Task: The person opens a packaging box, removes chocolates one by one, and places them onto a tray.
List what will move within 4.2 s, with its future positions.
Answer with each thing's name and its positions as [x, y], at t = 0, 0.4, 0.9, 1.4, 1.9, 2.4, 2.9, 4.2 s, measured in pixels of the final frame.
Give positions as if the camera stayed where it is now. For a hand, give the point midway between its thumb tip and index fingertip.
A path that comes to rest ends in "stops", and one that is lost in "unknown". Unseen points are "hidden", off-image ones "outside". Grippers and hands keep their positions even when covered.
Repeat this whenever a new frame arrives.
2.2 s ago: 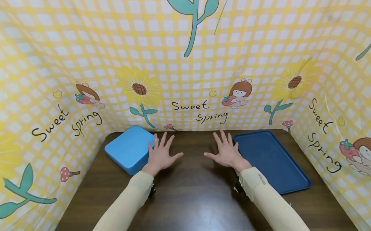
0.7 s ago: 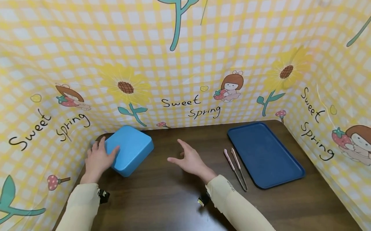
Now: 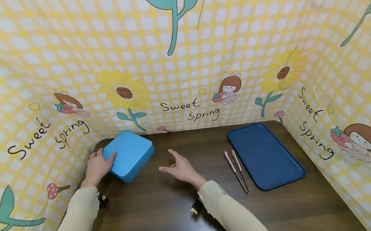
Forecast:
light blue square lid: [128, 152] [131, 155] [139, 158] [147, 161] [155, 163] [164, 166] [175, 164] [195, 160]
blue square chocolate box base: [129, 158] [133, 161] [141, 164] [148, 167] [155, 169] [165, 172] [176, 170] [195, 165]
left hand: [104, 149] [106, 152] [115, 157] [125, 164] [133, 167] [143, 169] [155, 169] [168, 162]
right hand: [159, 157] [158, 158] [158, 157] [160, 158] [168, 159] [177, 159] [188, 158] [207, 155]

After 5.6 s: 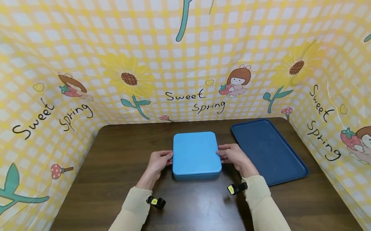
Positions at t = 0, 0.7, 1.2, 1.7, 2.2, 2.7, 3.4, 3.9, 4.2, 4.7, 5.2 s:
light blue square lid: [197, 153] [195, 152] [196, 152] [196, 152] [195, 152] [195, 151] [194, 148] [193, 143] [193, 142] [193, 140] [192, 137]
left hand: [167, 152] [167, 152] [168, 152] [167, 152] [167, 152] [167, 151] [164, 144] [162, 141] [162, 140] [162, 138] [161, 137]
right hand: [210, 149] [209, 148] [210, 148] [209, 148] [209, 147] [209, 146] [209, 141] [211, 137] [209, 135] [210, 133] [210, 131]

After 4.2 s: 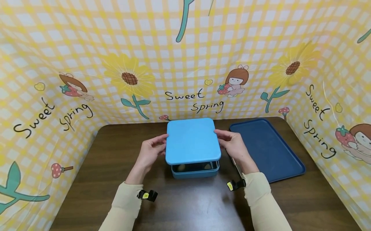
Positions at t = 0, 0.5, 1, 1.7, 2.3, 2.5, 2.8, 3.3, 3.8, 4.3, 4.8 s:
light blue square lid: [192, 141] [193, 138] [192, 136] [190, 131] [189, 131] [190, 130] [190, 131] [191, 133] [191, 134] [191, 137] [188, 138]

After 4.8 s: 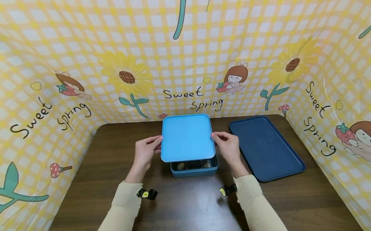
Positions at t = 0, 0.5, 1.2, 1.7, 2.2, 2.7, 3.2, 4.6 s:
light blue square lid: [187, 137] [179, 140] [160, 147] [144, 152] [135, 155] [134, 159] [136, 160] [138, 160]
left hand: [157, 136] [149, 139] [130, 147] [115, 152] [107, 156] [107, 160] [109, 160] [145, 141]
right hand: [205, 134] [197, 136] [177, 143] [161, 148] [151, 152] [145, 158] [144, 162] [189, 135]

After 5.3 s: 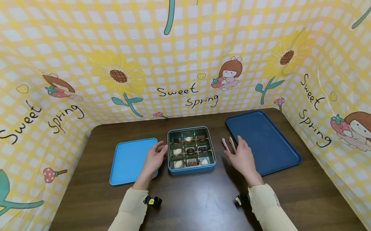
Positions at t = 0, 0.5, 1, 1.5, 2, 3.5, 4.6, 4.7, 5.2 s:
pink-tipped metal tongs: [231, 148] [231, 151] [230, 150] [227, 145] [212, 129] [178, 135] hidden hidden [173, 137]
right hand: [225, 142] [224, 148] [223, 152] [223, 146] [211, 130] [180, 136] [170, 138] stops

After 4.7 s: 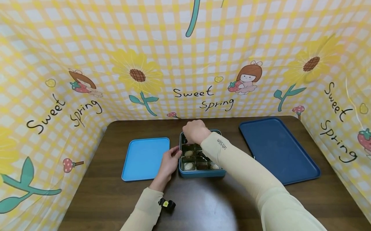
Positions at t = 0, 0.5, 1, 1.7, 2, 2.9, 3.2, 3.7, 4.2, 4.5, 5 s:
pink-tipped metal tongs: hidden [188, 139] [190, 138] [196, 130] [216, 124] [258, 129] [260, 132] [261, 138] [261, 138] [261, 138] [258, 127]
dark chocolate piece: hidden hidden hidden [189, 132] [207, 125] [249, 129] [251, 132] [253, 137] stops
right hand: [183, 140] [183, 140] [185, 137] [196, 130] [215, 125] [254, 131] [255, 135] [256, 139] [256, 139] [258, 138] [256, 130]

